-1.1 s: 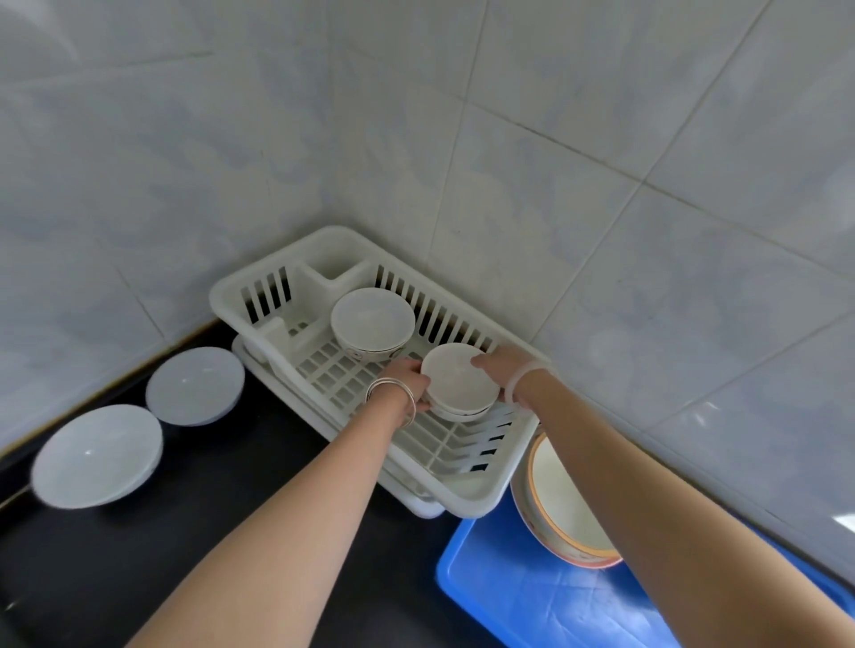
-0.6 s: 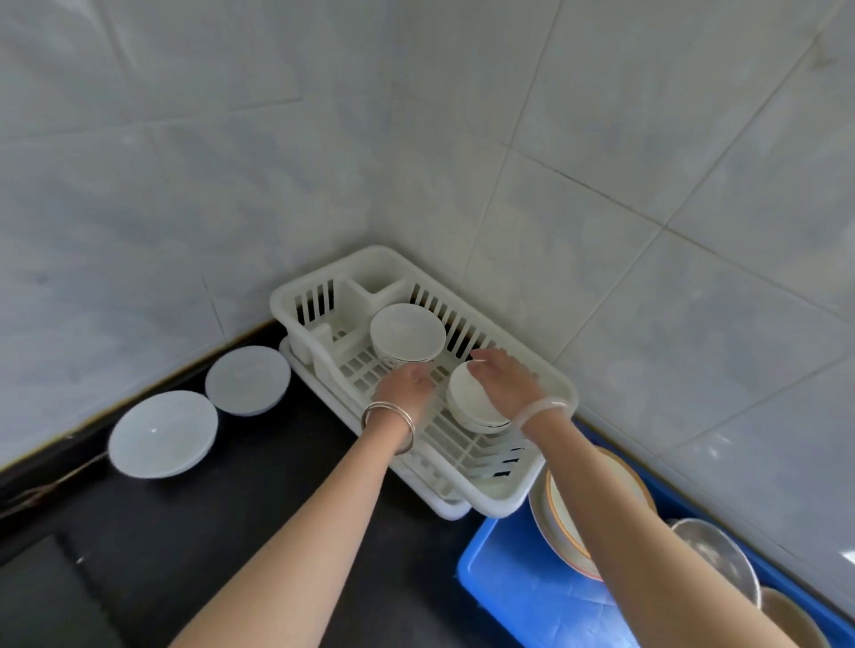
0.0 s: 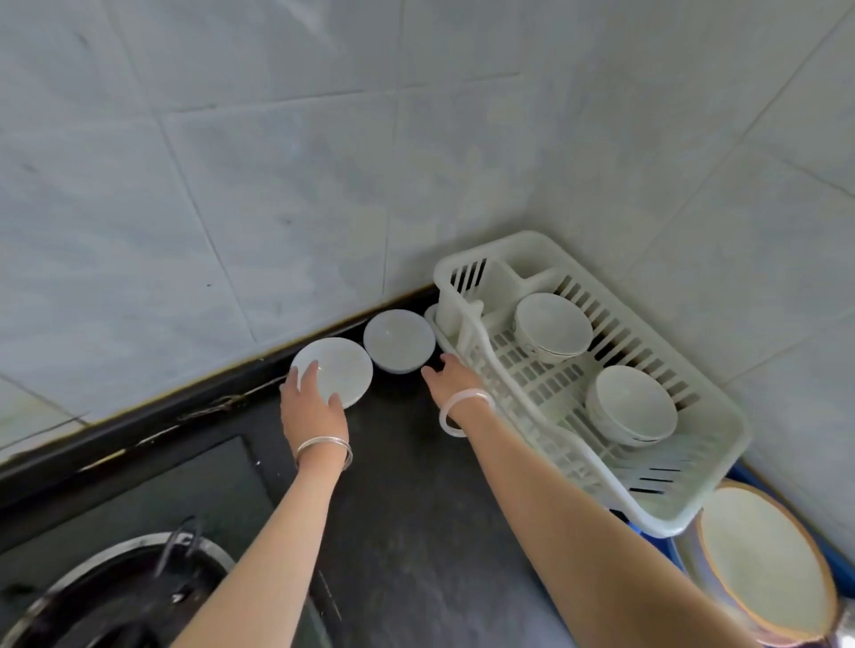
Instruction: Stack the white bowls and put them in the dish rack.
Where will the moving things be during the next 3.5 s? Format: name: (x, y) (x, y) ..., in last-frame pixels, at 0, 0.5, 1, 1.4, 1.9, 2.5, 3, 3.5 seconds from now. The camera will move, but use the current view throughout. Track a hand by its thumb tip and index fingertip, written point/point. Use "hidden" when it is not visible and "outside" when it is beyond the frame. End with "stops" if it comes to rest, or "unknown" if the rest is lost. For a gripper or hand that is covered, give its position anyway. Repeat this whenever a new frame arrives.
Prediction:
white bowl: (333, 371) (330, 373) (326, 383) (336, 404) (340, 409) (506, 368) (557, 410) (548, 421)
white bowl: (399, 341) (400, 343) (347, 344) (330, 367) (337, 371) (513, 325) (571, 373) (562, 387)
left hand: (330, 393)/(309, 362) (316, 403)/(289, 374) (288, 377)/(293, 371) (293, 376)/(294, 371) (299, 376)/(297, 361) (468, 319)/(469, 300) (525, 353)/(535, 355) (520, 369)/(517, 367)
right hand: (426, 365)/(445, 353) (417, 368)/(421, 355) (385, 357)/(376, 352) (368, 367)/(365, 373) (368, 382)/(367, 363) (545, 347)/(541, 328) (592, 401)/(591, 392) (579, 414)/(578, 408)

